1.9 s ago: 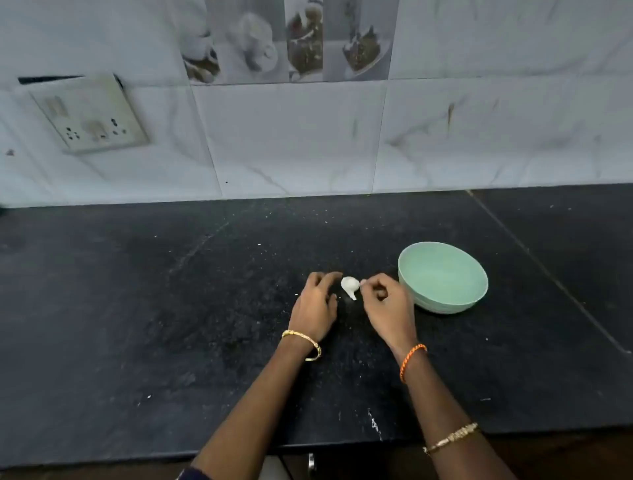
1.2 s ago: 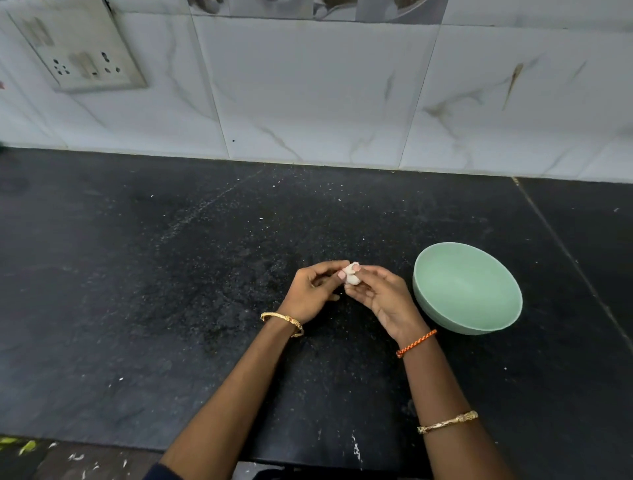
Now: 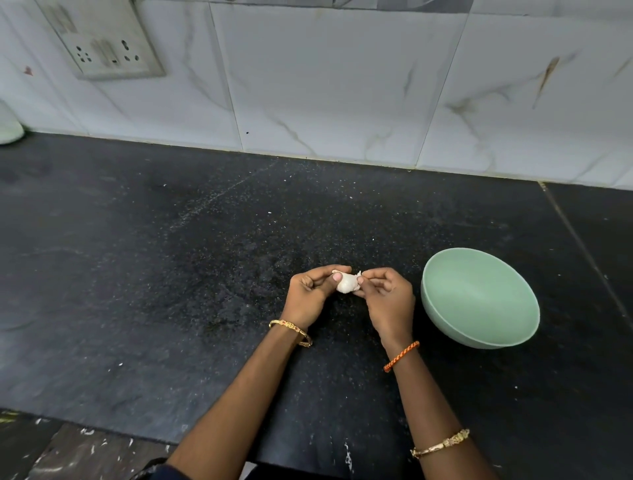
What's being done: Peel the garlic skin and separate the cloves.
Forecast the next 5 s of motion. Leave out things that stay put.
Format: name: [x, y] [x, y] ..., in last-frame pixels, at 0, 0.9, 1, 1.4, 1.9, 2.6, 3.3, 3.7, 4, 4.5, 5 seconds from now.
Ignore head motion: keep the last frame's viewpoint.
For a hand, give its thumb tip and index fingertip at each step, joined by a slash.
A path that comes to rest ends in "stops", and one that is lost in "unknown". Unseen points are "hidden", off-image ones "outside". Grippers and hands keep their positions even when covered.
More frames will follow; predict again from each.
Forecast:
white garlic bulb: [347, 283] [346, 279] [347, 277] [350, 278] [359, 289] [357, 289] [359, 284] [358, 287] [356, 288] [361, 283] [355, 279]
left hand: [339, 276]/[347, 269] [342, 274]/[345, 271] [342, 276]/[348, 272] [341, 277]/[346, 267] [353, 285]/[357, 276] [337, 286]/[339, 285] [350, 278]/[357, 269] [348, 284]/[353, 276] [344, 286]/[346, 279] [334, 271]/[338, 276] [324, 266]/[327, 270]
right hand: [360, 279]/[362, 275] [341, 287]/[344, 270] [341, 288]/[345, 270] [343, 287]/[349, 268] [350, 297]/[350, 272] [347, 298]/[349, 279] [353, 293]/[356, 269] [351, 295]/[352, 275] [351, 297]/[350, 277] [360, 292]/[360, 273] [357, 283]/[355, 268]

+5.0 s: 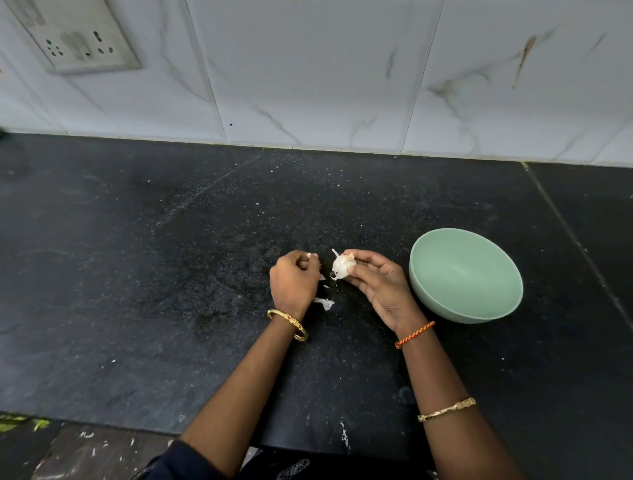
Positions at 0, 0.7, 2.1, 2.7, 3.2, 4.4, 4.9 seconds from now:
left hand: [313, 253]/[317, 257] [347, 284]/[342, 259] [349, 278]/[345, 256] [345, 274]/[341, 254] [344, 282]/[341, 257] [334, 281]/[344, 261] [343, 281]/[343, 260]
right hand: [346, 268]/[344, 253] [344, 281]/[349, 270] [347, 260]/[348, 265] [343, 256]/[345, 260] [340, 276]/[339, 262] [339, 273]/[342, 272] [345, 278]/[344, 264]

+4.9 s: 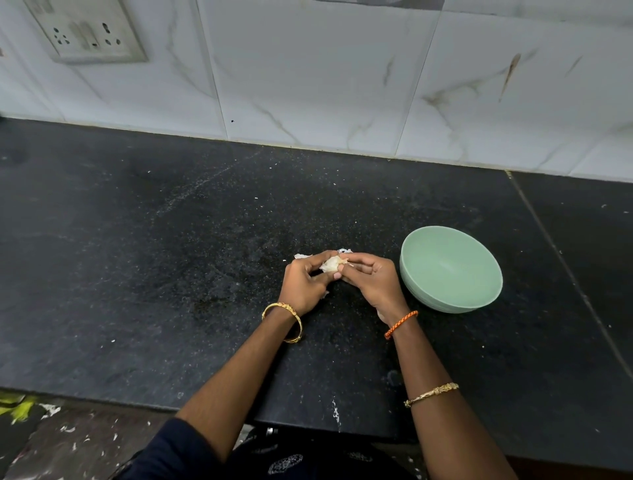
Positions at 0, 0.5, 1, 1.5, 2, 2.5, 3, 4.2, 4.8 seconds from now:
white garlic bulb: [333, 264] [333, 265] [327, 256] [320, 265] [316, 267] [316, 262] [315, 266] stops
left hand: [337, 272]/[338, 252] [333, 274]/[336, 256] [322, 258]/[329, 252] [339, 269]/[339, 262] [334, 268]/[336, 257] [334, 265]/[338, 254] [334, 268]/[334, 253] [334, 256]/[338, 258] [326, 251]/[338, 252]
right hand: [339, 269]/[339, 257] [338, 267]/[344, 270] [343, 266]/[343, 253] [349, 259]/[350, 252] [336, 264]/[333, 259] [348, 266]/[340, 262] [339, 264]/[333, 260] [335, 261]/[335, 256] [337, 263]/[335, 246]

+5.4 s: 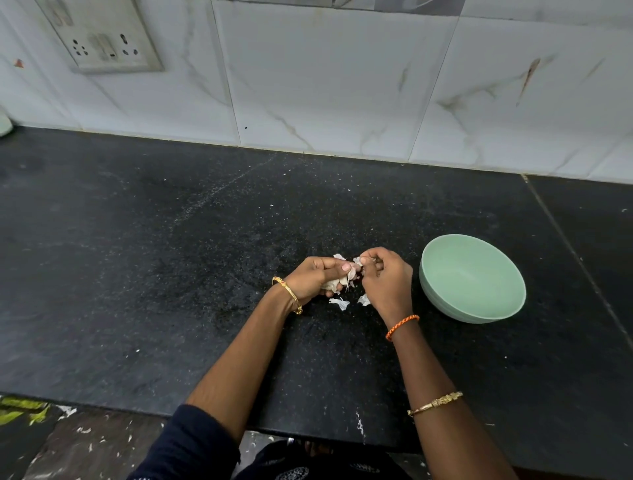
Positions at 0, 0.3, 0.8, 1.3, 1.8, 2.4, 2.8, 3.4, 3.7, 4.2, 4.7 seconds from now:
white garlic bulb: [334, 284] [331, 283] [328, 272] [332, 275] [335, 278] hidden hidden [323, 260] [331, 263] [333, 268] [349, 267]
left hand: [350, 267]/[359, 270] [347, 267]/[356, 266] [354, 274]/[356, 267] [353, 272]/[355, 268] [357, 282]/[357, 272] [352, 272]/[349, 262] [321, 267]/[324, 267] [324, 273]/[325, 261] [332, 273]/[337, 273] [333, 276]/[337, 282] [330, 275]/[337, 278]
right hand: [367, 258]/[361, 259] [369, 268]/[363, 265] [355, 275]/[356, 267] [356, 276]/[356, 271] [359, 282]/[358, 276] [363, 271]/[364, 269] [381, 271]/[373, 264] [349, 277]/[347, 267] [331, 262]/[330, 252] [334, 270]/[334, 260] [352, 262]/[342, 261]

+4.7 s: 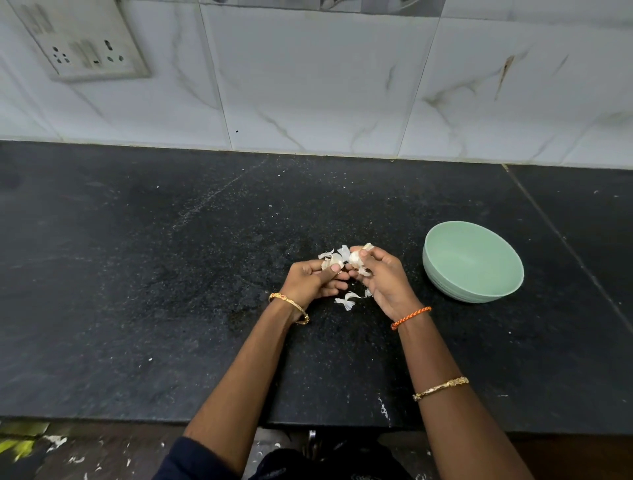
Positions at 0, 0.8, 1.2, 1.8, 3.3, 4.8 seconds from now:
white garlic bulb: [356, 259] [358, 261] [364, 257] [369, 263] [354, 264] [354, 264]
left hand: [339, 268]/[345, 271] [335, 270]/[341, 269] [333, 270]/[340, 267] [331, 261]/[340, 261] [334, 277]/[332, 269] [329, 276]/[325, 267]
right hand: [359, 254]/[349, 253] [337, 266]/[337, 264] [345, 262]/[344, 261] [353, 262]/[354, 262] [338, 270]/[342, 280] [331, 274]/[334, 273]

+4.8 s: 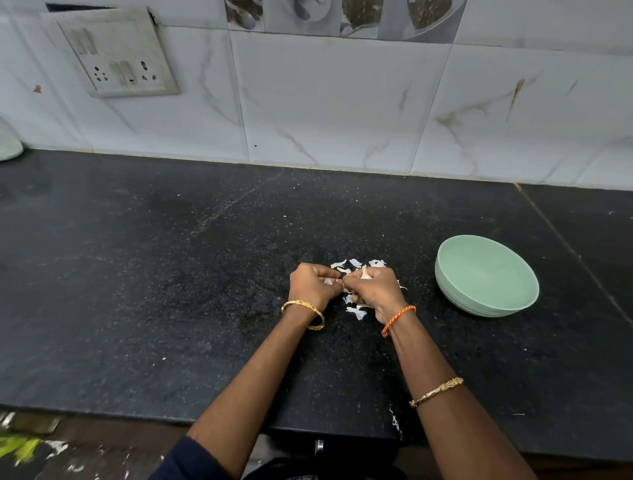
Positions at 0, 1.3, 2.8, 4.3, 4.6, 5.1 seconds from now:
white garlic bulb: [366, 274] [380, 275] [353, 275] [349, 271] [351, 269] [354, 273]
left hand: [341, 285]/[337, 277] [327, 265]/[329, 260] [362, 284]/[355, 276] [348, 271]/[351, 269] [345, 266]/[347, 266] [346, 265]/[352, 271]
right hand: [343, 283]/[346, 282] [380, 270]/[368, 260] [354, 270]/[353, 266] [359, 269]/[354, 269] [345, 281]/[350, 269] [355, 270]/[356, 267]

